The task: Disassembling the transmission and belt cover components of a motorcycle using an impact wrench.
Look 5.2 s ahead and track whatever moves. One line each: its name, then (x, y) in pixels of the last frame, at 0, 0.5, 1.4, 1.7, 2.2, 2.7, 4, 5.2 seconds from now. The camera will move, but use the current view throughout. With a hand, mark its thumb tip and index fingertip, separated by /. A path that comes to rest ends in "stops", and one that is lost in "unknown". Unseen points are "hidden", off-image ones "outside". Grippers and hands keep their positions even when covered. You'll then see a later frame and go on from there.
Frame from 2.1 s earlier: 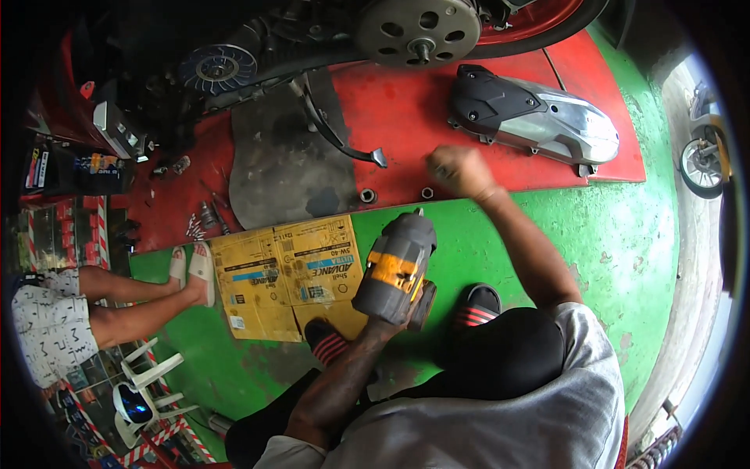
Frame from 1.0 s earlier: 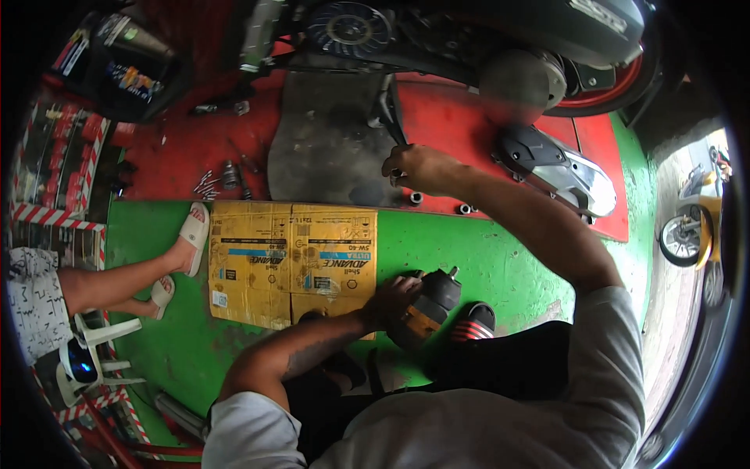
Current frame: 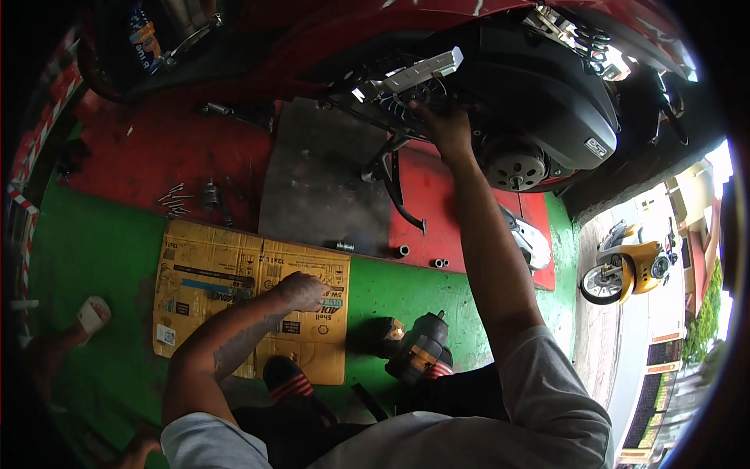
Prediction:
short steel socket: (403, 250) (403, 250) (403, 250) (403, 250) (403, 250) (403, 250) hidden (318, 241)
blue finned drive pulley face: (416, 100) (406, 107) (415, 264) (417, 257) (510, 255) (497, 250) (436, 228) (436, 228)
thick steel washer: (401, 99) (403, 109) (403, 264) (350, 207) (389, 271) (380, 259) (422, 253) (422, 253)
left hand: (319, 310)/(319, 294) (311, 299)/(312, 282) (401, 261)/(404, 248) (359, 209)/(360, 199) (396, 271)/(392, 259) (385, 257)/(387, 247) (401, 257)/(405, 249) (330, 249)/(332, 226)
right hand: (413, 105)/(425, 94) (415, 115)/(416, 109) (422, 270)/(413, 262) (436, 256)/(424, 239) (505, 230)/(445, 227) (487, 213)/(459, 229) (534, 188)/(489, 188) (546, 185)/(503, 166)

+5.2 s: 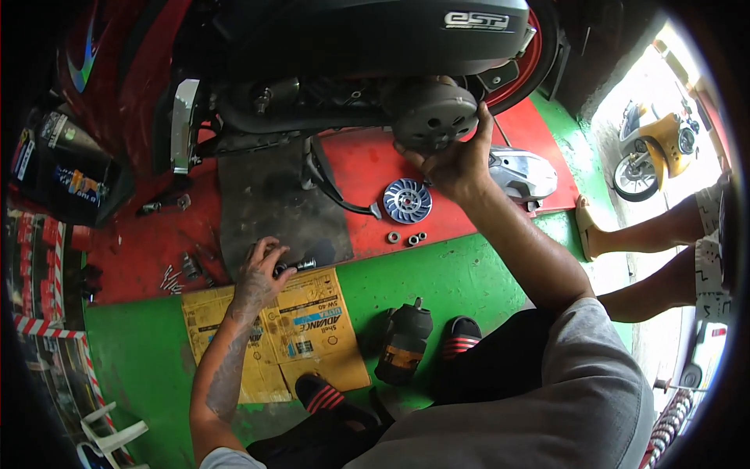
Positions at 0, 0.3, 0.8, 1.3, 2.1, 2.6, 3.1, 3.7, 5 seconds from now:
perforated steel clutch bell: (434, 118) (445, 177) (420, 219) (417, 218) (401, 201) hidden hidden hidden hidden
left hand: (293, 273)/(286, 251) (305, 261)/(299, 243) (350, 250)/(360, 263) (355, 270)/(364, 276) (335, 266)/(343, 241) unknown
right hand: (486, 105)/(430, 106) (492, 149)/(429, 154) (457, 163)/(385, 186) (464, 171)/(380, 176) (471, 146)/(360, 150) (287, 307)/(275, 339) (287, 384)/(285, 402) (294, 401)/(285, 412) (301, 403)/(293, 413)

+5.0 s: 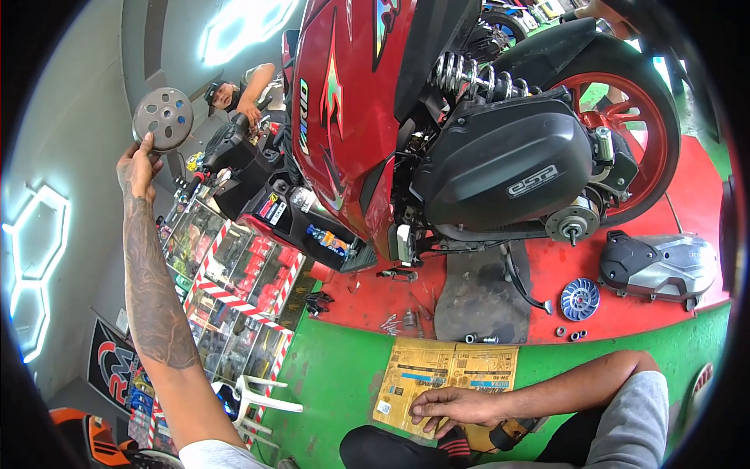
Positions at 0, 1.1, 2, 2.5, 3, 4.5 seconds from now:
perforated steel clutch bell: (163, 118) (185, 95) (202, 84) (211, 88) hidden hidden
left hand: (150, 132)/(145, 141) (176, 104)/(160, 109) (192, 92)/(176, 96) (202, 95)/(185, 90) (377, 302)/(371, 276) (531, 339)/(533, 306)
right hand: (417, 407)/(411, 417) (414, 409)/(408, 417) (414, 408)/(407, 414) (421, 410)/(416, 419) (482, 320)/(455, 343) (541, 291)/(517, 305)

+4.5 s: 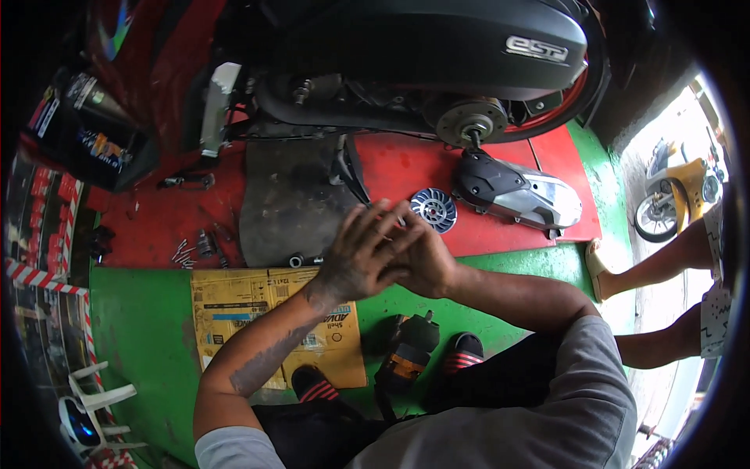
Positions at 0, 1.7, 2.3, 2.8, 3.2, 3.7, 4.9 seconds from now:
black toothed drive belt: (346, 116) (346, 116) (346, 116) (353, 116) (367, 115) (357, 117) (361, 120)
left hand: (404, 260)/(407, 219) (289, 173)/(279, 141) (292, 163)/(278, 137) (301, 76)/(313, 95) (318, 65)/(323, 84) (317, 73)/(325, 78) (305, 72)/(312, 82)
right hand: (414, 200)/(371, 216) (485, 146)/(488, 145) (469, 161)/(468, 163) (447, 166)/(442, 168) (517, 128)/(507, 146) (504, 82)/(471, 95) (488, 107)/(484, 126)

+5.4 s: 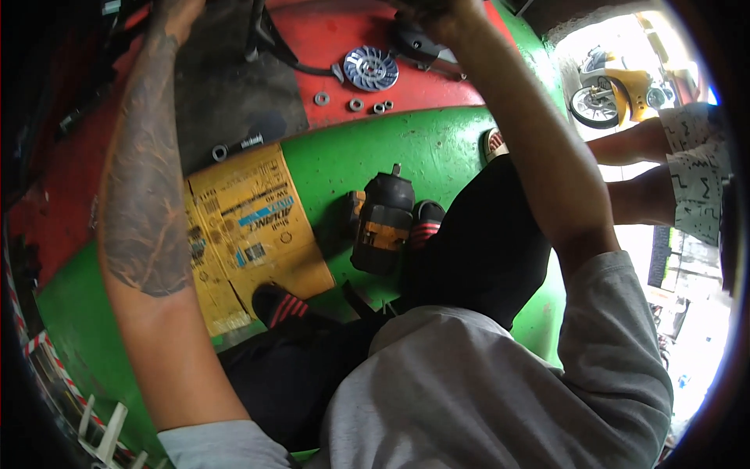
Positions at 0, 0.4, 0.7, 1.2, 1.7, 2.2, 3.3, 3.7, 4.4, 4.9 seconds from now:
clutch and driven pulley assembly: outside outside outside (463, 33) (454, 93) (449, 95) (459, 89) stops
right hand: outside outside outside (470, 48)/(490, 17) (456, 114)/(453, 57) (440, 110)/(426, 54) outside outside outside (426, 7)/(413, 2)

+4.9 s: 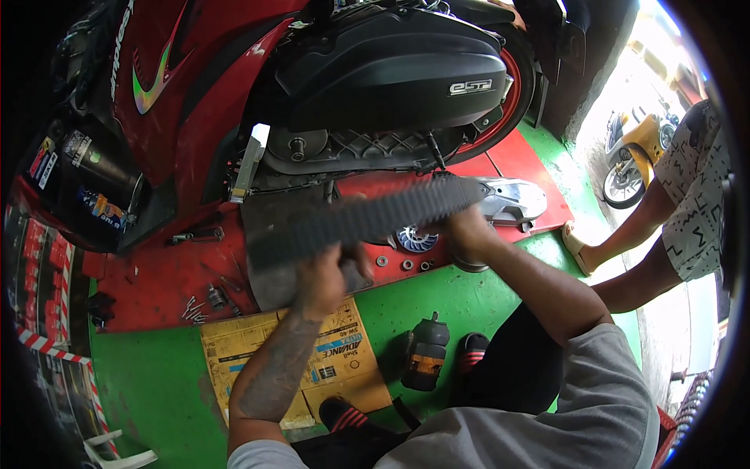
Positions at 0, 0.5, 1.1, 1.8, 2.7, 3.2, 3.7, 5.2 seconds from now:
black toothed drive belt: (366, 223) (380, 199) (369, 208) (288, 283) (218, 232) (223, 237) stops
left hand: (338, 221)/(358, 209) (296, 205)/(299, 202) (307, 216)/(322, 204) (238, 309)/(245, 305) (214, 246)/(220, 245) (223, 249)/(226, 251) (379, 263)/(371, 225) (300, 137)/(313, 138)
right hand: (434, 197)/(426, 191) (473, 182)/(462, 155) (444, 192)/(433, 174) (411, 263)/(398, 246) (421, 269)/(413, 252) (425, 251)/(411, 238) (426, 189)/(389, 208) (308, 134)/(312, 139)

